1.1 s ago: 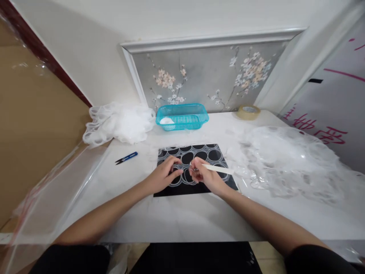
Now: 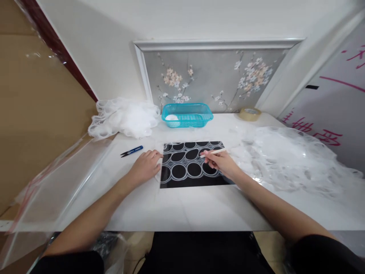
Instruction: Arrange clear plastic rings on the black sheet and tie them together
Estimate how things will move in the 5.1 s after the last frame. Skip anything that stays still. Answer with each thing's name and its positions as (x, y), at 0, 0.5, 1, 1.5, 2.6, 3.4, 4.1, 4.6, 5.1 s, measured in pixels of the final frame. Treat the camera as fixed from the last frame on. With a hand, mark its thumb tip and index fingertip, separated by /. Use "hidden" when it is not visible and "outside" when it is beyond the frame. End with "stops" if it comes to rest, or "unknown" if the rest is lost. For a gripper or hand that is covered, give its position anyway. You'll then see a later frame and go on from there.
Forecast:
white flat stick: (220, 151) (199, 160) (196, 163) (199, 194) (195, 166) (196, 163) (229, 138) (231, 131) (224, 133)
clear plastic ring: hidden hidden hidden hidden hidden hidden (170, 172) (196, 149) (198, 152)
left hand: (159, 164)/(163, 161) (184, 203)/(179, 185) (184, 203)/(180, 186) (184, 212)/(182, 186) (174, 175)/(176, 176) (177, 175)/(176, 176) (178, 182)/(179, 180) (194, 148)/(203, 138) (191, 148)/(196, 148)
right hand: (204, 152)/(205, 159) (181, 166)/(185, 176) (179, 171)/(183, 182) (182, 185)/(173, 180) (179, 172)/(175, 174) (180, 171)/(175, 173) (211, 137)/(206, 141) (210, 136)/(201, 143) (214, 133)/(205, 140)

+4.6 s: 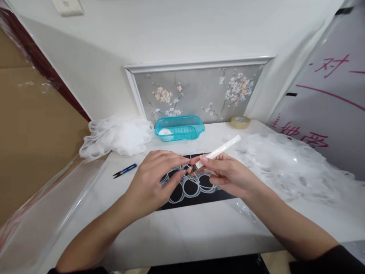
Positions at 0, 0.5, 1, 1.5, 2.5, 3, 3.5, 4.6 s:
white flat stick: (218, 151) (213, 154) (212, 156) (211, 158) (170, 178) stops
blue and black thread snips: (125, 170) (125, 170) (125, 170) (125, 170) hidden hidden (136, 172) (145, 178)
clear plastic ring: (185, 174) (187, 176) (185, 179) (189, 181) (126, 165) (115, 168) (115, 174) (132, 193)
clear plastic ring: (204, 181) (209, 185) (209, 187) (209, 188) (183, 175) (171, 168) (171, 168) hidden
left hand: (184, 172)/(191, 161) (181, 172)/(185, 173) (173, 173)/(174, 179) (187, 180)/(187, 168) (125, 162)/(126, 156) (115, 159)/(116, 157) (110, 162)/(110, 161) (131, 181)/(128, 182)
right hand: (199, 159)/(191, 165) (203, 155)/(194, 163) (202, 157)/(195, 165) (199, 161)/(189, 169) (192, 163)/(186, 156) unknown

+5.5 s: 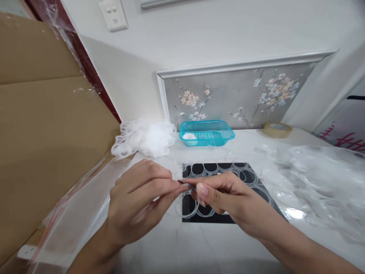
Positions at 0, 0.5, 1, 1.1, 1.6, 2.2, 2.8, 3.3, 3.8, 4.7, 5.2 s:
blue and black thread snips: (193, 185) (192, 186) (208, 178) (214, 180) (217, 183) (219, 179) (212, 178) (216, 170) (219, 172) (219, 170) (217, 177)
clear plastic ring: (186, 202) (188, 203) (191, 201) (193, 204) (189, 203) (199, 209) (201, 213) (196, 208) (202, 210) (198, 188) (196, 199)
left hand: (181, 186)/(184, 190) (181, 185)/(182, 190) (184, 191)/(186, 193) (187, 191)/(189, 194) (188, 190)/(189, 196) (195, 197)/(200, 195) (192, 191)/(200, 194) (186, 187)/(195, 189) (197, 197)/(195, 182) (183, 186)/(184, 185) (189, 198)/(193, 192)
right hand: (195, 187)/(176, 189) (193, 187)/(175, 188) (209, 180)/(188, 184) (202, 193)/(191, 192) (196, 204)/(202, 198) (199, 196)/(205, 198) (196, 188)/(198, 194) (200, 178)/(202, 186) (202, 182)/(204, 190) (203, 180)/(206, 187) (198, 195)/(204, 198)

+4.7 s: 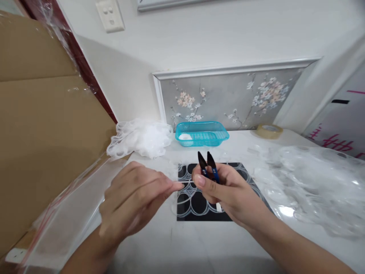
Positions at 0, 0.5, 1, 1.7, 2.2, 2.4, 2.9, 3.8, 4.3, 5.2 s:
blue and black thread snips: (209, 169) (207, 176) (199, 181) (202, 179) (210, 183) (209, 183) (192, 181) stops
clear plastic ring: (189, 186) (187, 196) (187, 205) (184, 195) (186, 195) (186, 196) (183, 194) (184, 194) (185, 196) (184, 191)
left hand: (175, 184)/(176, 182) (181, 196)/(184, 189) (178, 193)/(181, 194) (176, 188)/(184, 192) (181, 187)/(183, 188) (181, 187)/(184, 188) (180, 185)/(185, 188) (180, 185)/(183, 188) stops
right hand: (194, 178)/(197, 185) (189, 192)/(195, 195) (200, 175)/(181, 181) (194, 180)/(192, 196) (188, 190)/(192, 196) (187, 192)/(192, 199) (194, 176)/(206, 204) (194, 177)/(212, 203) stops

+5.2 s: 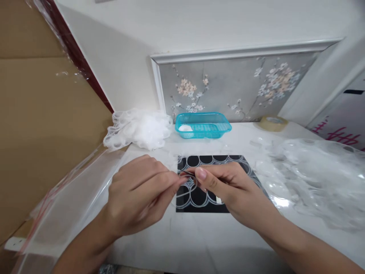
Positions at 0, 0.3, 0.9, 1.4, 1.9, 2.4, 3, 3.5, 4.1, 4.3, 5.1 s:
blue and black thread snips: (192, 175) (192, 176) (192, 177) (192, 176) (192, 176) (196, 180) (217, 177) (204, 180) (199, 184) stops
clear plastic ring: (184, 186) (184, 189) (183, 187) (185, 189) (185, 187) (182, 196) (189, 199) (193, 201) stops
left hand: (180, 178)/(181, 185) (180, 177)/(183, 184) (179, 177)/(182, 184) (179, 176)/(182, 185) (182, 176)/(183, 184) (175, 183)/(176, 192) (183, 186)/(185, 194) (187, 186)/(191, 191) (188, 188)/(191, 193) (187, 188)/(192, 196) (187, 185)/(194, 196)
right hand: (197, 170)/(214, 196) (197, 170)/(214, 197) (197, 170)/(215, 199) (196, 171)/(215, 197) (197, 170)/(216, 194) (197, 173)/(212, 204) (194, 189)/(196, 192) (208, 172)/(219, 207) (205, 179)/(221, 211) (204, 179)/(221, 213) (203, 182)/(226, 210)

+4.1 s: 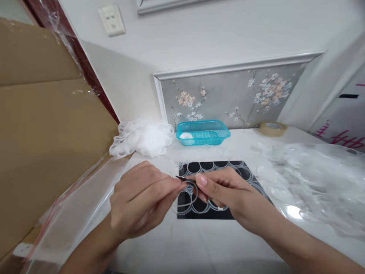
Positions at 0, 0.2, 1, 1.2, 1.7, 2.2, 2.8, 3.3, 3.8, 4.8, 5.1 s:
left hand: (182, 184)/(184, 187) (182, 184)/(185, 190) (182, 182)/(186, 189) (182, 181)/(184, 187) (184, 184)/(184, 191) (182, 183)/(180, 191) (183, 184)/(183, 193) (184, 184)/(182, 191) (184, 183)/(183, 191) (182, 184)/(180, 194) (180, 186)/(181, 193)
right hand: (196, 175)/(212, 205) (195, 175)/(212, 206) (194, 178)/(217, 205) (194, 176)/(215, 202) (197, 176)/(220, 202) (195, 178)/(217, 206) (194, 178)/(213, 208) (194, 177)/(216, 206) (195, 179)/(220, 205) (195, 182)/(222, 208) (195, 183)/(217, 210)

